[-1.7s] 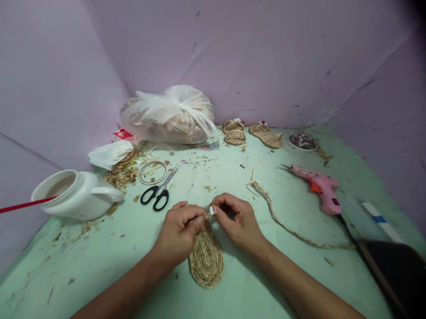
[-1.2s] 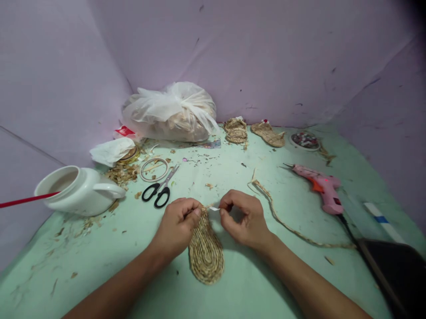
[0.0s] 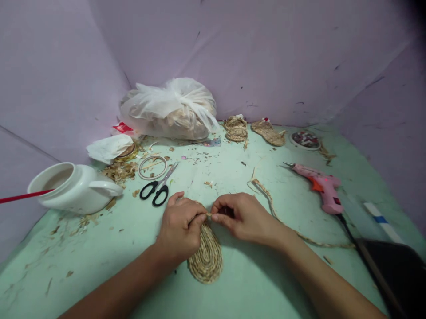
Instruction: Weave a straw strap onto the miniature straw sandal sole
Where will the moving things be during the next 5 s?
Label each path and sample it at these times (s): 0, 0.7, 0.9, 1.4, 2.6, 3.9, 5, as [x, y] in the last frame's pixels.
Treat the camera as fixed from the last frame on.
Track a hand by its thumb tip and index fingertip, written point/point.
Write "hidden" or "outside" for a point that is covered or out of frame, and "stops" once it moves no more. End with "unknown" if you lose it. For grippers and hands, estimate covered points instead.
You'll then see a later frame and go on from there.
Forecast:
woven straw sandal sole: [204, 246] [204, 246] [201, 241] [211, 231] [200, 234] [203, 239] [206, 238]
short twisted straw strap: [208, 214] [194, 194] [190, 194] [188, 193] [208, 205] [205, 207] [207, 202]
left hand: [201, 215]/[206, 220] [192, 200]/[193, 203] [190, 197]/[189, 202] [192, 196]/[190, 198] [187, 209]/[187, 216] [195, 218]/[196, 212] [198, 208]/[202, 211]
right hand: [214, 216]/[218, 223] [214, 201]/[217, 211] [206, 216]/[211, 213] [212, 211]/[215, 199] [212, 211]/[215, 203] [209, 204]/[210, 201] [210, 193]/[212, 196]

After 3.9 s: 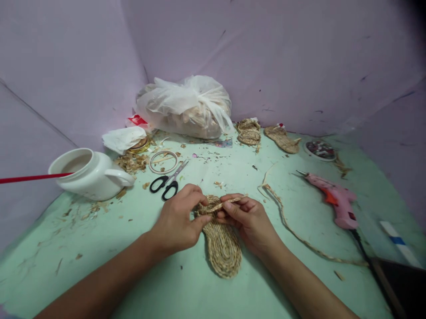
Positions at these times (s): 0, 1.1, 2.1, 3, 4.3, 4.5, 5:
left hand: [205, 216]/[207, 210] [208, 206]/[212, 210] [195, 206]/[197, 207] [207, 205]/[204, 207] [205, 202]/[206, 205] [206, 205]/[209, 206] [209, 212]/[206, 219]
right hand: [223, 204]/[222, 200] [223, 193]/[223, 196] [223, 196]/[223, 190] [208, 217]/[206, 213] [215, 207]/[214, 204] [223, 198]/[217, 200] [227, 200]/[218, 208]

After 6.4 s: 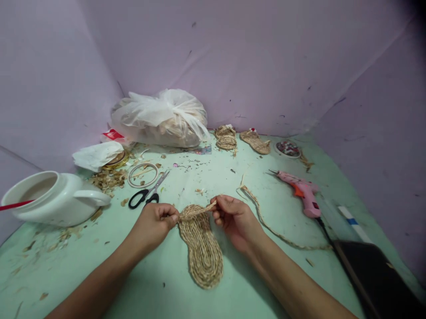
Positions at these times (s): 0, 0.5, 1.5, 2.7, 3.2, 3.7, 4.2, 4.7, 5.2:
woven straw sandal sole: [201, 245] [199, 246] [197, 250] [195, 250] [195, 247] [200, 257] [202, 259] [202, 251] [204, 250]
short twisted straw strap: [200, 210] [200, 206] [191, 221] hidden hidden [193, 220] [193, 225] [201, 215] [203, 214]
left hand: [179, 219]/[179, 225] [183, 218]/[179, 225] [195, 226]/[190, 237] [184, 221]/[182, 233] [168, 215]/[159, 230] [187, 229]/[190, 229] [193, 231]/[193, 231] [148, 198]/[155, 194] [140, 204]/[144, 200]
right hand: [214, 197]/[213, 203] [226, 194]/[215, 194] [195, 228]/[188, 231] [193, 227]/[188, 232] [203, 214]/[203, 221] [200, 222]/[197, 223] [198, 229]/[197, 232] [203, 222]/[207, 225] [205, 220]/[209, 222]

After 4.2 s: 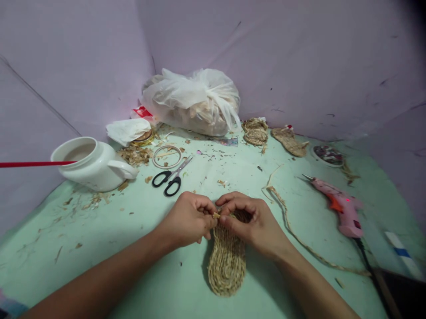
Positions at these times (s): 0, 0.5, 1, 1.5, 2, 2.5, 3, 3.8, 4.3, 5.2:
woven straw sandal sole: [228, 251] [228, 243] [230, 242] [232, 237] [235, 234] [236, 235] [234, 237] [226, 238] [225, 229] [223, 249]
short twisted straw strap: [217, 214] [227, 206] [229, 205] [232, 202] [236, 200] [238, 200] [238, 201] [231, 201] [231, 198] [230, 207]
black-handled scissors: [172, 175] [175, 173] [175, 172] [195, 196] [205, 207] [204, 227] [206, 227] [203, 231] [212, 221] [177, 189]
left hand: [215, 220]/[216, 221] [174, 179]/[179, 176] [164, 183]/[167, 180] [187, 202]/[192, 183] [206, 212]/[209, 200] [192, 242]/[203, 245] [197, 245]/[207, 249] [190, 250]/[195, 254] [195, 244]/[202, 241] [177, 196]/[172, 206]
right hand: [224, 220]/[223, 223] [228, 213]/[233, 218] [230, 213]/[235, 215] [234, 207]/[240, 210] [237, 204]/[243, 208] [240, 206]/[246, 207] [237, 207]/[250, 206] [231, 209]/[243, 208] [230, 204]/[238, 209] [228, 216]/[237, 207]

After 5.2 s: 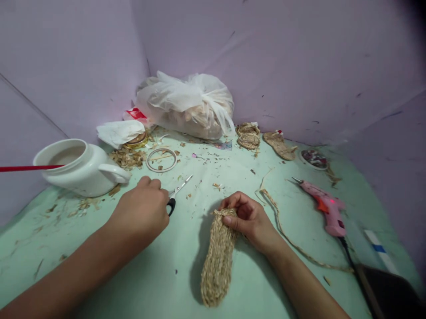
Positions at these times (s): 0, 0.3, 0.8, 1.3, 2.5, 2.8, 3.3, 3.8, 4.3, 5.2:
woven straw sandal sole: [219, 254] [220, 262] [224, 270] [223, 270] [226, 266] [224, 265] [215, 250] stops
short twisted straw strap: [226, 212] [222, 217] [221, 221] [220, 222] [220, 219] [220, 219] [218, 216] [220, 214] [216, 212] [221, 202]
left hand: [172, 201]/[167, 211] [213, 215]/[207, 228] [204, 227]/[204, 233] [209, 227]/[211, 232] [204, 225]/[215, 225] [202, 226]/[206, 237] [199, 217]/[202, 216] [199, 216]/[202, 216] [198, 217]/[200, 218] [203, 208]/[206, 212]
right hand: [224, 220]/[233, 211] [220, 226]/[226, 213] [219, 234]/[223, 216] [219, 234]/[222, 216] [217, 231]/[219, 218] [217, 231]/[218, 218] [239, 228]/[235, 211] [239, 225]/[237, 227] [230, 220]/[220, 219] [234, 207]/[233, 207]

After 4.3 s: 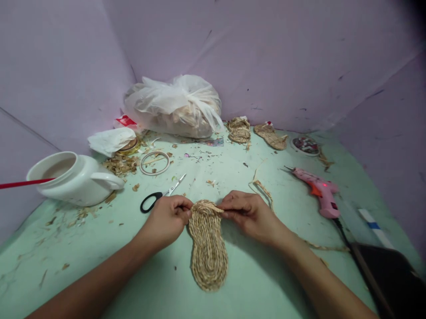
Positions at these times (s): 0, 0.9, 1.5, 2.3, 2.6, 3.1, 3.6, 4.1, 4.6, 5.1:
woven straw sandal sole: [207, 245] [209, 245] [209, 246] [209, 245] [209, 245] [209, 246] [210, 248] [210, 249] [209, 251] [211, 253]
short twisted straw strap: [209, 207] [214, 197] [214, 199] [217, 196] [217, 195] [218, 199] [220, 206] [219, 212] [210, 211] [212, 215]
left hand: [192, 214]/[195, 215] [197, 205]/[201, 209] [196, 205]/[200, 210] [194, 205]/[198, 211] [196, 205]/[198, 211] [196, 205]/[200, 211] [200, 212]/[200, 214] [198, 213]/[202, 215] [198, 215]/[202, 216] [192, 215]/[202, 214]
right hand: [222, 213]/[213, 213] [225, 200]/[225, 201] [229, 196]/[231, 204] [236, 184]/[226, 194] [237, 192]/[229, 191] [231, 188]/[231, 197] [234, 198]/[232, 194] [234, 206]/[234, 205] [220, 218]/[211, 214] [211, 225]/[210, 225]

